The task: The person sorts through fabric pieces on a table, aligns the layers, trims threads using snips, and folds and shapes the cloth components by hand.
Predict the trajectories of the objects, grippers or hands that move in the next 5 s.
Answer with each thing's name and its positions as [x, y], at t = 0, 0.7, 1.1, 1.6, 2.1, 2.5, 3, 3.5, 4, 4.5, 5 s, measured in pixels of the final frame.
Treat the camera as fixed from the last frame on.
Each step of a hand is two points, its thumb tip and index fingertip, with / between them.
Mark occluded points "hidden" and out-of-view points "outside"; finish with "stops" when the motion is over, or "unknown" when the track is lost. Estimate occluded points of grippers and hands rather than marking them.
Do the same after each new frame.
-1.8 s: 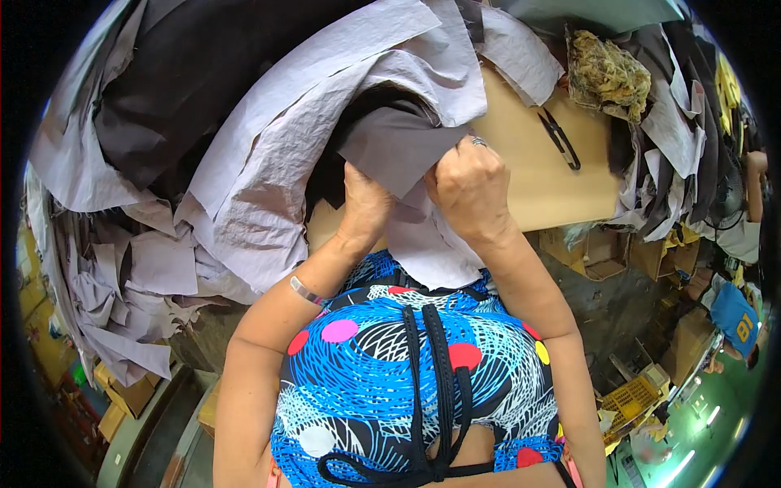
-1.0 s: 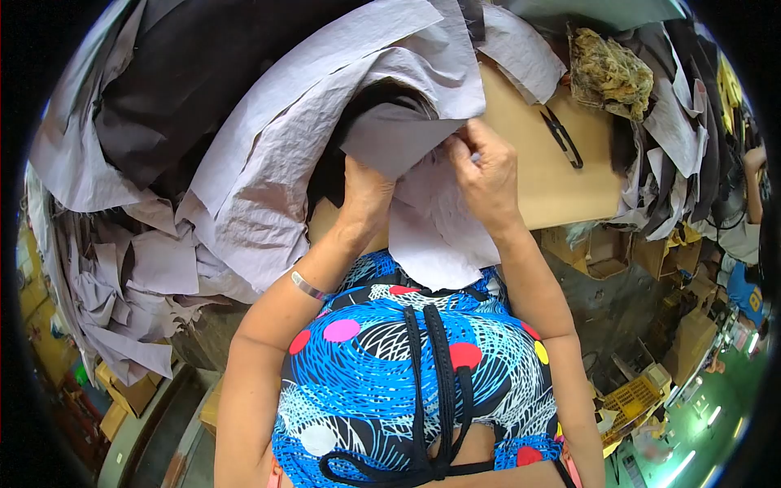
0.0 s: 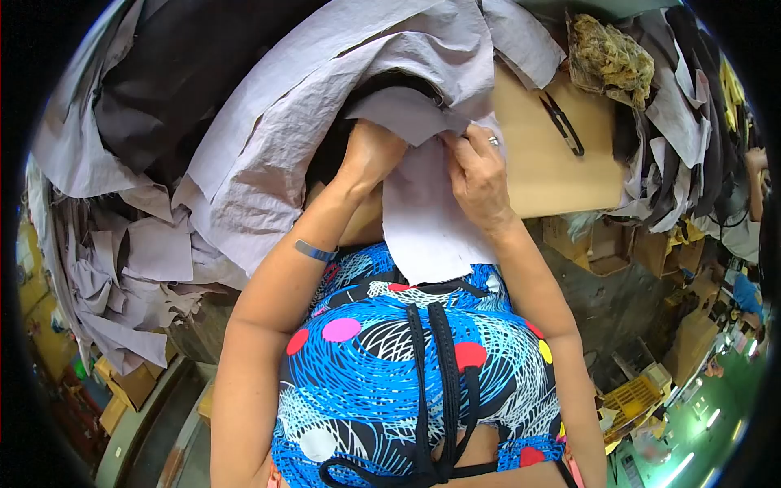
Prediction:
layered lilac and dark gray fabric piece: [364, 122] [368, 119] [363, 113] [361, 114] [358, 113] [365, 110] [351, 97] [339, 87] [359, 96] [357, 109] [357, 112]
left hand: [415, 126]/[419, 106] [387, 107]/[414, 97] [397, 135]/[390, 130] [404, 106]/[414, 76] [402, 114]/[415, 74] [404, 119]/[421, 87] [399, 136]/[430, 118] [424, 162]/[407, 126] [349, 78]/[359, 59] [383, 82]/[388, 63] [364, 77]/[369, 59]
right hand: [454, 155]/[446, 145] [445, 153]/[442, 142] [455, 159]/[452, 149] [454, 169]/[440, 141] [442, 150]/[435, 119] [450, 175]/[443, 149] [479, 165]/[463, 110] [466, 19]/[449, 4] [484, 87]/[484, 23] [441, 109]/[473, 3] [431, 106]/[449, 11]

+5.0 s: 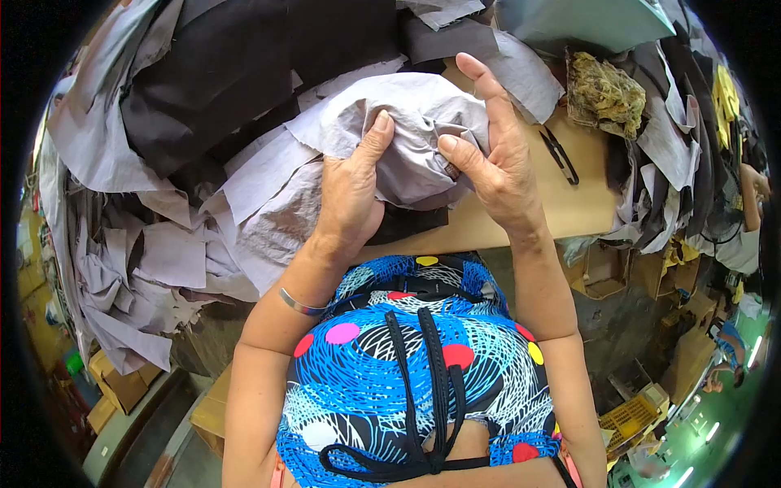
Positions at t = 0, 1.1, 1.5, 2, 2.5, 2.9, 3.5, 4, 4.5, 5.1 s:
layered lilac and dark gray fabric piece: [378, 146] [366, 145] [370, 141] [363, 137] [359, 142] [361, 139] [390, 122] [384, 131] [375, 129] [374, 134]
left hand: [386, 116]/[389, 98] [383, 133]/[390, 108] [414, 158]/[396, 108] [402, 153]/[396, 118] [387, 138]/[400, 122] [404, 156]/[391, 108] [386, 109]/[394, 85] [384, 115]/[403, 95] [421, 154]/[405, 92] [409, 148]/[395, 95]
right hand: [441, 144]/[459, 60] [426, 148]/[427, 69] [421, 137]/[427, 66] [418, 133]/[417, 73] [417, 149]/[404, 81] [422, 131]/[422, 65] [439, 147]/[452, 21] [444, 133]/[436, 43] [436, 116]/[428, 51] [431, 119]/[419, 57]

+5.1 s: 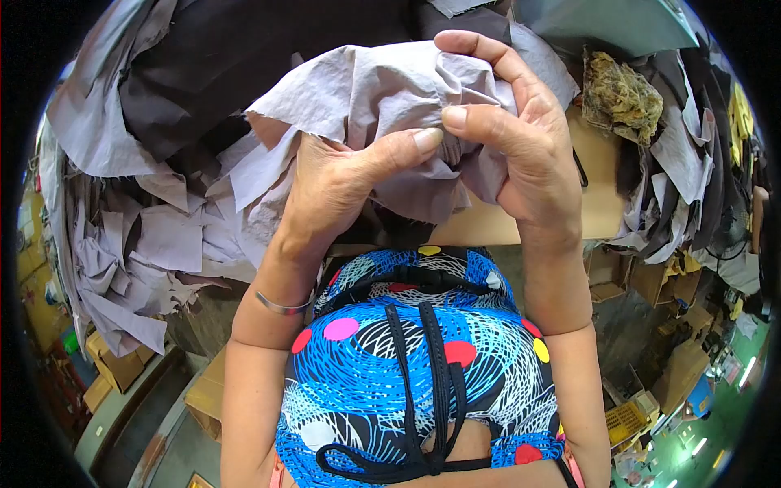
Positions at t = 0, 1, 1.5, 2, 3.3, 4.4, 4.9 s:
left hand: [427, 137]/[415, 81] [404, 118]/[405, 95] [415, 119]/[409, 92] [426, 132]/[418, 97] [409, 126]/[404, 100] [419, 112]/[413, 81] [427, 111]/[416, 84]
right hand: [454, 108]/[442, 43] [441, 131]/[425, 63] [449, 112]/[438, 48] [444, 110]/[436, 49] [438, 105]/[438, 55] [438, 92]/[445, 50] [439, 100]/[450, 46]

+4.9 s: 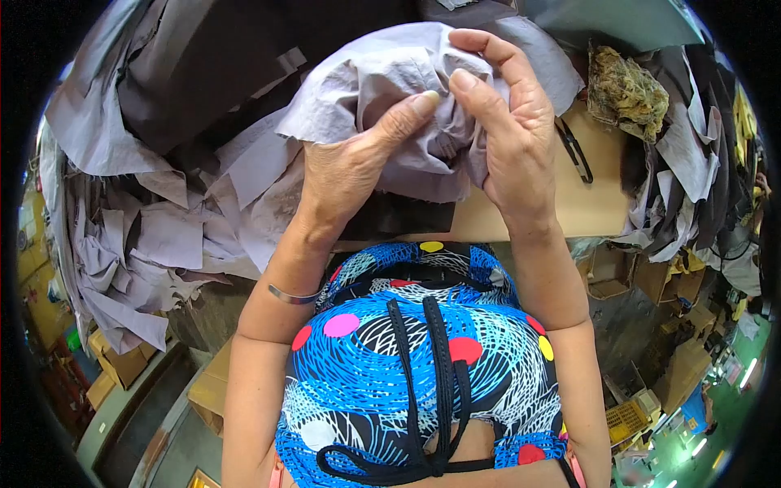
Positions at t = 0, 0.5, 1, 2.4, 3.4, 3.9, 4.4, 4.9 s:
layered lilac and dark gray fabric piece: [388, 112] [381, 115] [381, 100] [359, 186] [417, 84] [490, 104] [358, 164] [314, 142]
left hand: [431, 103]/[419, 75] [411, 96]/[398, 68] [414, 96]/[398, 64] [505, 204]/[505, 180] [538, 240]/[537, 215] [346, 172]/[363, 160] [261, 124]/[292, 68] [373, 138]/[394, 118]
right hand: [444, 91]/[454, 37] [438, 136]/[454, 52] [447, 137]/[457, 52] [325, 145]/[289, 108] [373, 61]/[333, 12] unknown

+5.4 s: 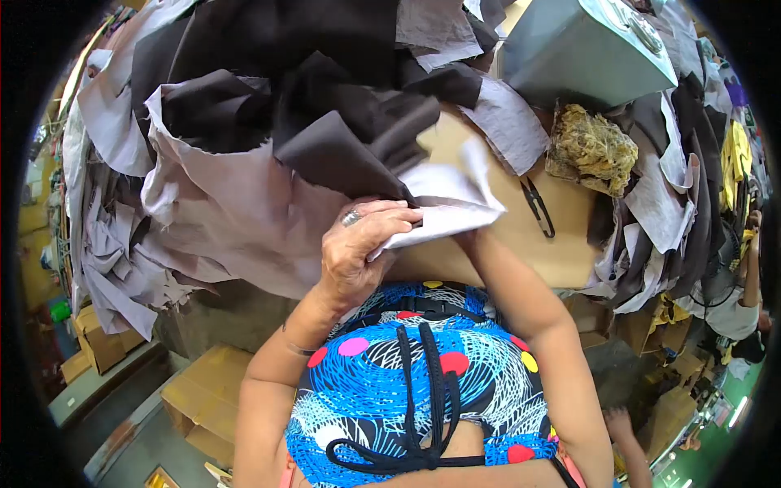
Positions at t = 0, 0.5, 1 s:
layered lilac and dark gray fabric piece: [305, 183] [325, 181] [327, 191]
right hand: [395, 195]/[401, 182] [479, 151]/[456, 165] [449, 165]/[453, 177]

